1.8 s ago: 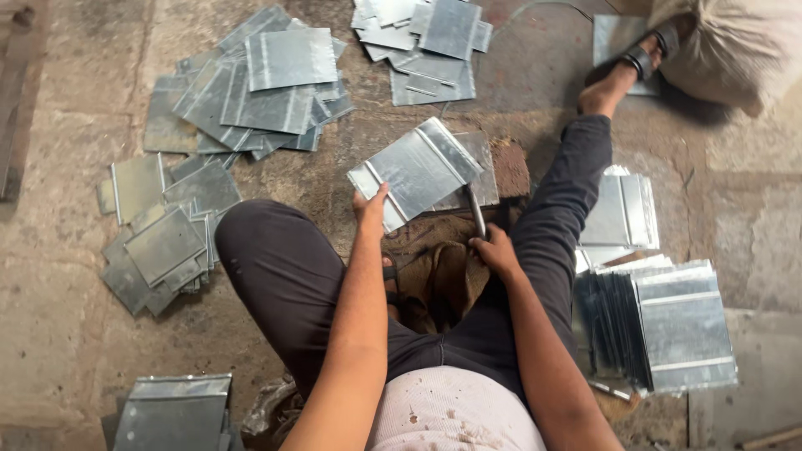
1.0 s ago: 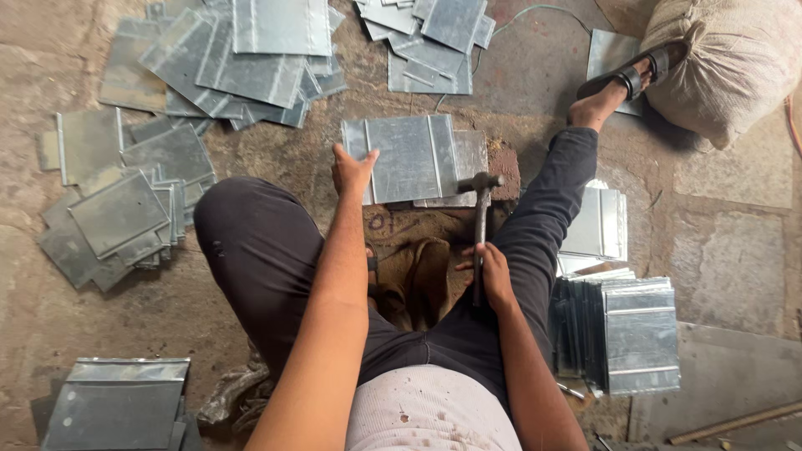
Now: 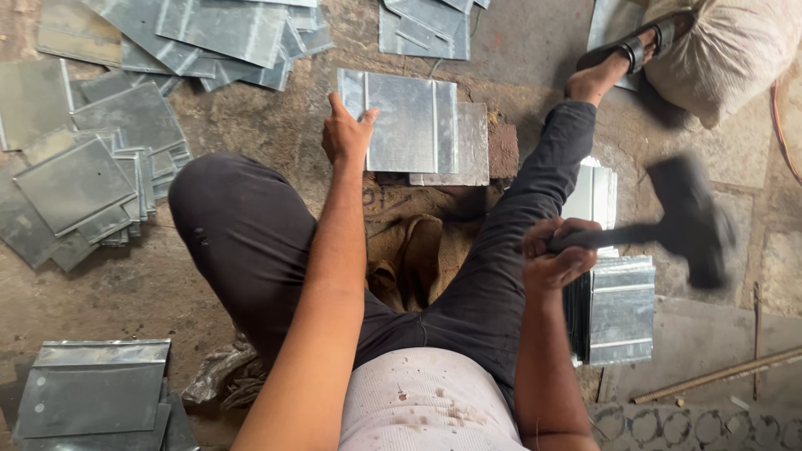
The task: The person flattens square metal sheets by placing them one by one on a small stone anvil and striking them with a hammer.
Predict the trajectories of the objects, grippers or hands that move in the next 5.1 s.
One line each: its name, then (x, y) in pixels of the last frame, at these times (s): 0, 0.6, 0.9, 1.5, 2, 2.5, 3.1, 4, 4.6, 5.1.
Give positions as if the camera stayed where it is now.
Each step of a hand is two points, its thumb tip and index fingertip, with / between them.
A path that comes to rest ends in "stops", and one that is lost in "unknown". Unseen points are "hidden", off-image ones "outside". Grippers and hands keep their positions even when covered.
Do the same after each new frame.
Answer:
square ridged metal sheet: (399, 123) (400, 125) (397, 124) (399, 130) (402, 132) (405, 138) (407, 140) (412, 130) (420, 133) (419, 129)
hammer: (637, 233) (577, 171) (485, 183) (505, 172) (508, 160) (487, 145) (490, 135) (496, 212) (529, 206) (497, 209)
left hand: (373, 112)/(336, 99) (376, 113)/(340, 101) (376, 108)/(338, 92) (378, 115)/(340, 97) (377, 116)/(343, 102) (380, 122)/(347, 111) (379, 127)/(346, 114) (380, 119)/(350, 120) (404, 133)/(357, 113) (400, 133)/(357, 119)
right hand: (582, 257)/(558, 235) (555, 208)/(534, 212) (488, 202)/(481, 221) (511, 194)/(499, 210) (502, 187)/(490, 200) (494, 162)/(491, 181) (492, 150)/(491, 157) (489, 230)/(484, 241) (505, 255)/(501, 264) (504, 249)/(504, 245)

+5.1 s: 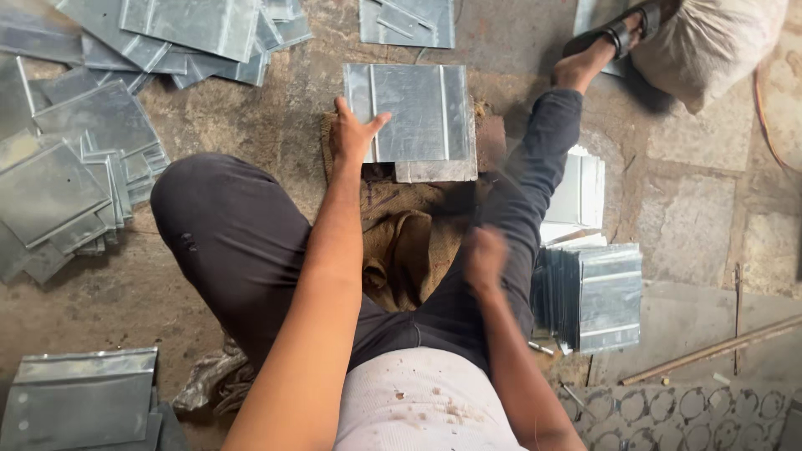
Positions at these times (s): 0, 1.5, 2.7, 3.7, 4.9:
square ridged metal sheet: (406, 113) (405, 115) (409, 124) (411, 124) (415, 131)
hammer: (489, 194) (462, 191) (730, 304) (466, 176) (761, 237)
left hand: (386, 118)/(341, 104) (384, 111)/(342, 101) (379, 122)/(349, 115) (383, 120)/(349, 110) (390, 130)/(347, 123)
right hand: (497, 234)/(496, 230) (467, 222)/(464, 233) (688, 304)/(652, 258) (488, 203)/(483, 211) (779, 262)/(751, 229)

